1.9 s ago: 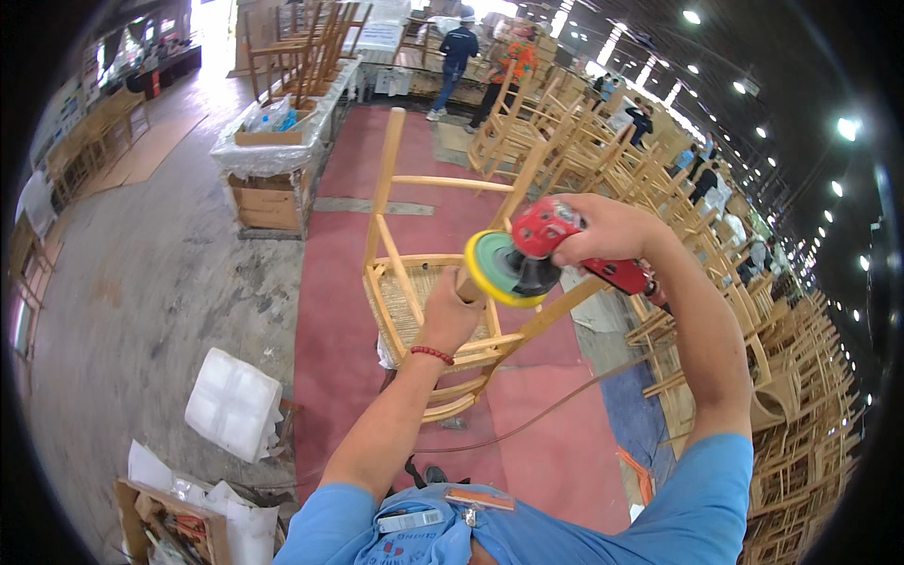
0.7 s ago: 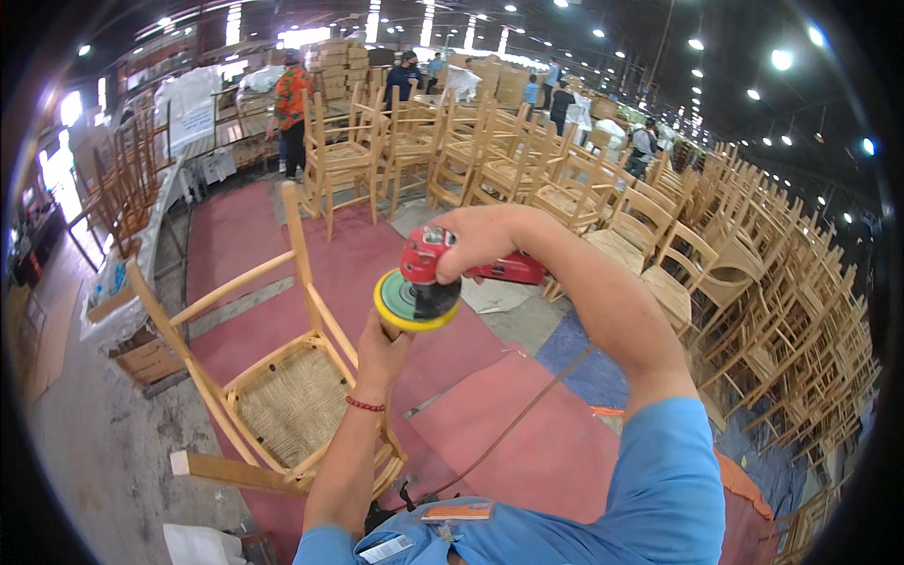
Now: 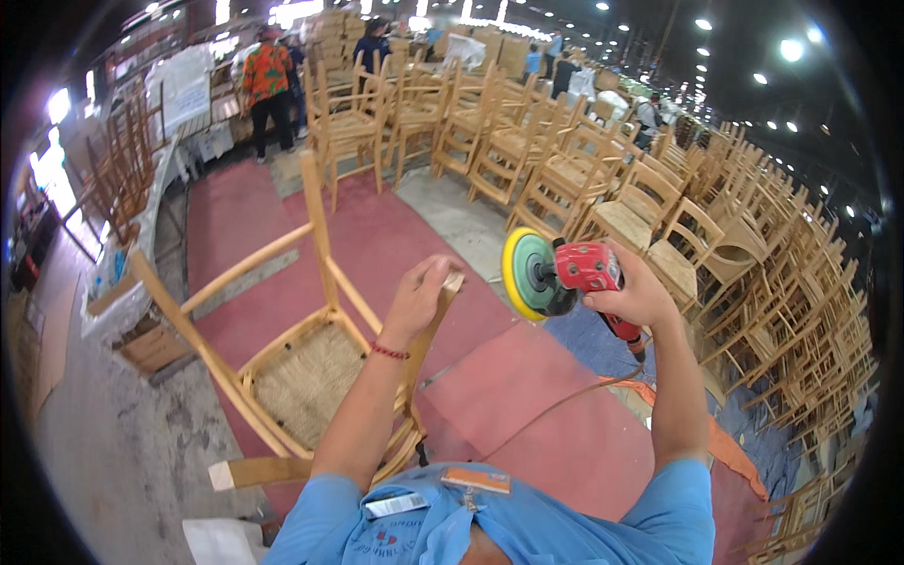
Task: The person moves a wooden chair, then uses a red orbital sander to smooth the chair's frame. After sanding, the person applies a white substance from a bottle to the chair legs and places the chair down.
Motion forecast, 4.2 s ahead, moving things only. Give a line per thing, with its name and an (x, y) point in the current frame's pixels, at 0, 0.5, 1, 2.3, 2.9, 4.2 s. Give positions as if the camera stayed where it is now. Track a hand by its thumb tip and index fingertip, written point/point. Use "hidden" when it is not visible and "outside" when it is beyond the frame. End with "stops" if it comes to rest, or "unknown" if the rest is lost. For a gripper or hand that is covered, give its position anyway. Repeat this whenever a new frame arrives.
wooden chair with woven seat: (311, 370) (311, 382) (323, 379) (293, 378) (295, 371) (331, 360)
red orbital sander: (576, 275) (514, 264) (508, 252) (503, 280) (486, 240) (498, 253)
left hand: (438, 259)/(457, 272) (412, 260)/(442, 281) (406, 266)/(435, 282) (478, 311)/(461, 295) (481, 317)/(464, 300) (447, 311)/(422, 298)
right hand: (590, 306)/(589, 256) (527, 278)/(525, 230) (528, 272)/(517, 223) (535, 306)/(537, 247) (486, 247)/(489, 228) (523, 263)/(492, 236)

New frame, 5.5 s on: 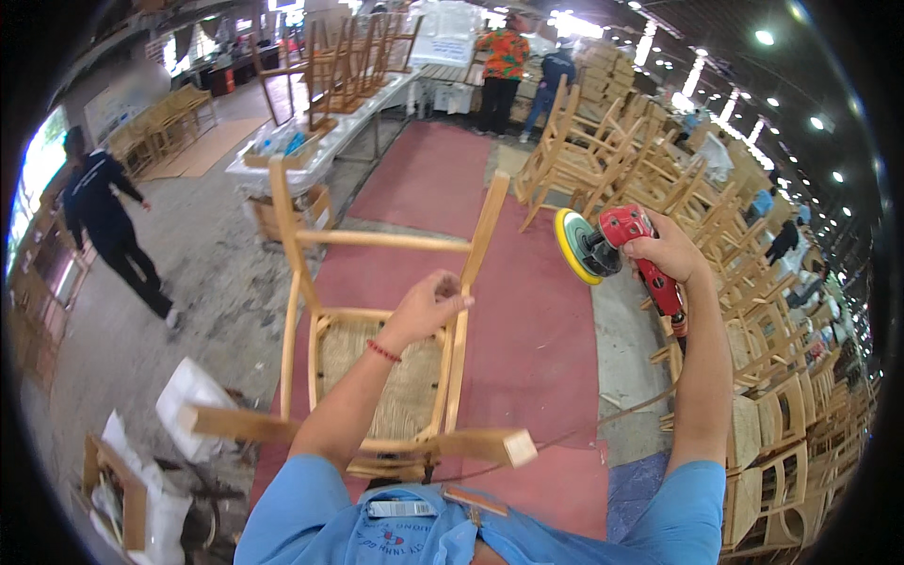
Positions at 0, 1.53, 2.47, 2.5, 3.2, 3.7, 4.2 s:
wooden chair with woven seat: (388, 367) (380, 352) (345, 363) (347, 364) (362, 363) (375, 362) (379, 355)
red orbital sander: (624, 243) (569, 175) (363, 128) (352, 128) (338, 123) (502, 126) (613, 454)
left hand: (469, 305)/(459, 284) (523, 219)/(515, 212) (277, 221)/(270, 206) (287, 216)/(278, 202) (315, 197)/(308, 190) (305, 224)/(303, 217) (289, 481)/(286, 480)
right hand: (628, 251)/(619, 222) (570, 184)/(586, 172) (372, 125)/(381, 117) (357, 128)/(370, 119) (331, 123)/(348, 114) (503, 129)/(512, 118) (611, 443)/(617, 436)

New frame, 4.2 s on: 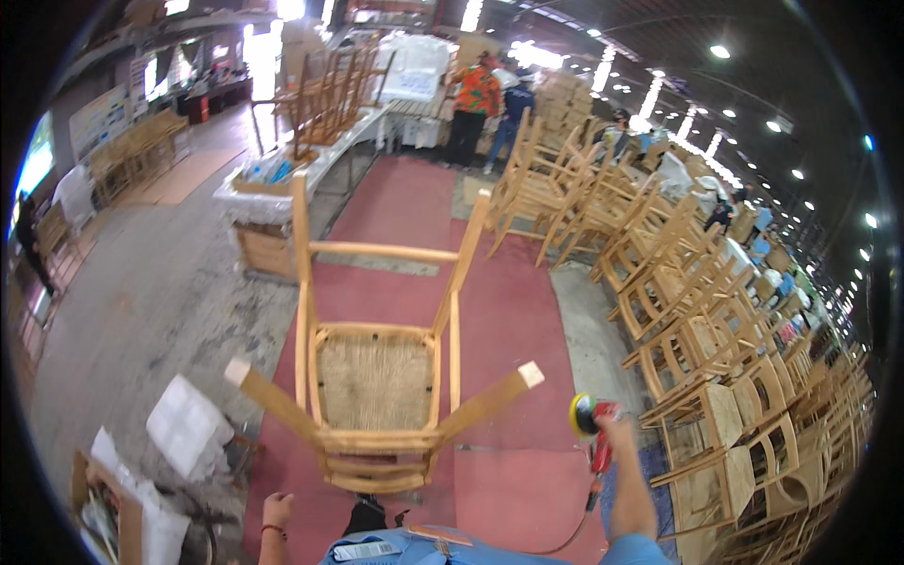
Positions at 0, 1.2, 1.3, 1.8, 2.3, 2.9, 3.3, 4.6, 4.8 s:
red orbital sander: (600, 427) (115, 410) (88, 426) (87, 475) stops
white foam-wrapped applicator bottle: hidden outside outside outside outside outside (129, 523) (273, 316) (264, 312)
left hand: (290, 494)/(286, 494) (146, 444)/(148, 443) (123, 454)/(127, 456) (108, 482)/(113, 492) (120, 519)/(118, 522) outside (139, 543)/(140, 539) (313, 389)/(299, 367) (313, 391)/(299, 370)
right hand: (597, 420)/(601, 415) (161, 416)/(163, 411) (193, 437)/(194, 431) (359, 469)/(361, 471) (347, 460)/(351, 462) (282, 521)/(287, 513) (180, 527)/(156, 511) (257, 358)/(276, 312) (255, 353)/(274, 309)

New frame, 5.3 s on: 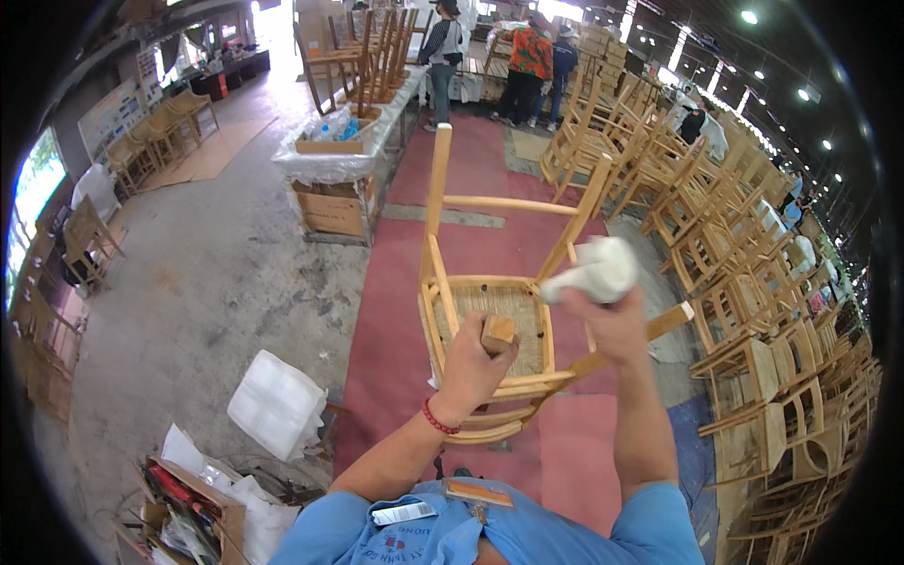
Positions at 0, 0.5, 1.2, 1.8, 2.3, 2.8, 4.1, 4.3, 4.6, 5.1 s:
wooden chair with woven seat: (489, 319) (496, 325) (500, 326) (502, 322) (499, 318) (500, 314) (493, 305) (490, 307) (399, 328) (399, 328)
white foam-wrapped applicator bottle: (593, 273) (757, 302) (715, 286) (716, 290) (659, 160) (620, 141) (457, 100) (464, 101) (459, 99) (232, 338)
left hand: (515, 342)/(493, 322) (496, 342)/(484, 328) (489, 345)/(478, 329) (496, 354)/(484, 332) (467, 347)/(480, 359) (491, 387)/(486, 371) (474, 334)/(500, 358) (477, 334)/(502, 354) (438, 280)/(457, 288) (248, 364)/(260, 331)
right hand: (572, 304)/(583, 267) (739, 304)/(740, 302) (697, 300)/(701, 296) (695, 280)/(698, 278) (644, 159)/(645, 168) (608, 147)/(619, 151) (446, 112)/(453, 109) (455, 112)/(465, 108) (460, 104)/(450, 77) (251, 341)/(202, 344)

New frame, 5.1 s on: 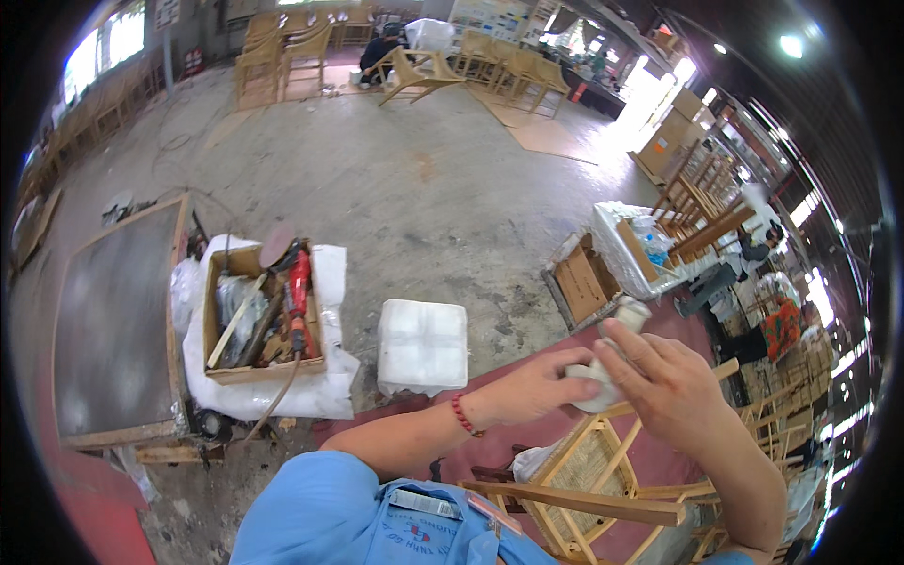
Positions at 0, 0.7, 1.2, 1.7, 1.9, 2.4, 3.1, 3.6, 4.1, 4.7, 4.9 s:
white foam-wrapped applicator bottle: (607, 360) (190, 422) (208, 433) (206, 429) (209, 429) (217, 429) (217, 429) (226, 428) (231, 417) stops
left hand: (596, 385)/(605, 369) (214, 438)/(204, 436) (223, 445)/(213, 451) (222, 436)/(215, 448) (214, 435)/(210, 446) (216, 442)/(218, 438) (226, 442)/(228, 440) stops
right hand: (634, 390)/(614, 351) (464, 341)/(457, 319) (501, 459)/(498, 458) (483, 436)/(484, 432) (485, 439)/(484, 436) (492, 456)/(492, 457) (232, 441)/(235, 431) (238, 437)/(245, 428) (248, 428)/(251, 417) stops

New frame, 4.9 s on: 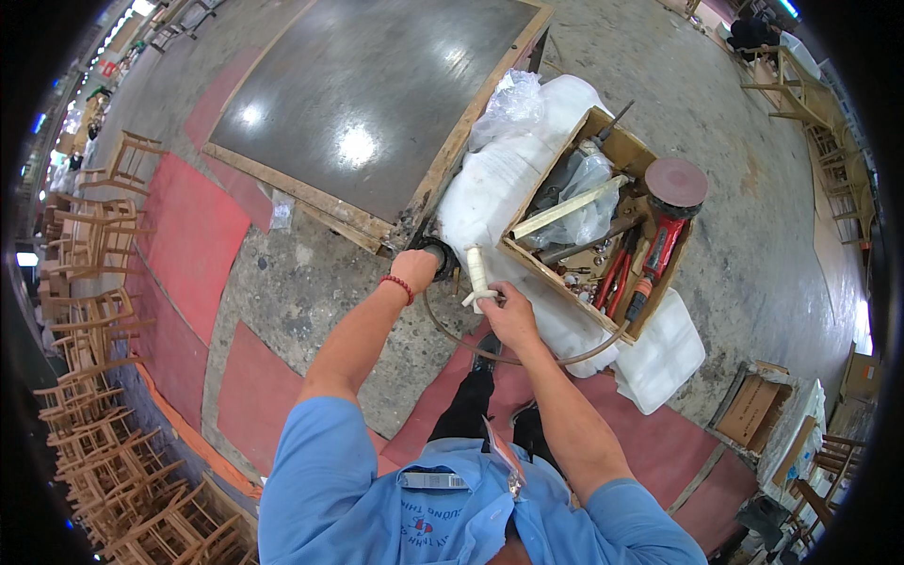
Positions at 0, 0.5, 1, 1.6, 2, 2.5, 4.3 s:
white foam-wrapped applicator bottle: (477, 280) (463, 278) (429, 270) (421, 270) (421, 270) hidden hidden
left hand: (425, 271)/(424, 273) (424, 271)/(425, 272) (398, 372)/(398, 365) (419, 398)/(413, 398) (489, 397)/(491, 389) (621, 348)/(626, 322) (698, 451)/(697, 443)
right hand: (482, 302)/(491, 290) (463, 296)/(472, 285) (426, 290)/(436, 284) (457, 352)/(451, 345) (589, 440)/(588, 449) (644, 424)/(636, 424) (669, 561)/(665, 557)

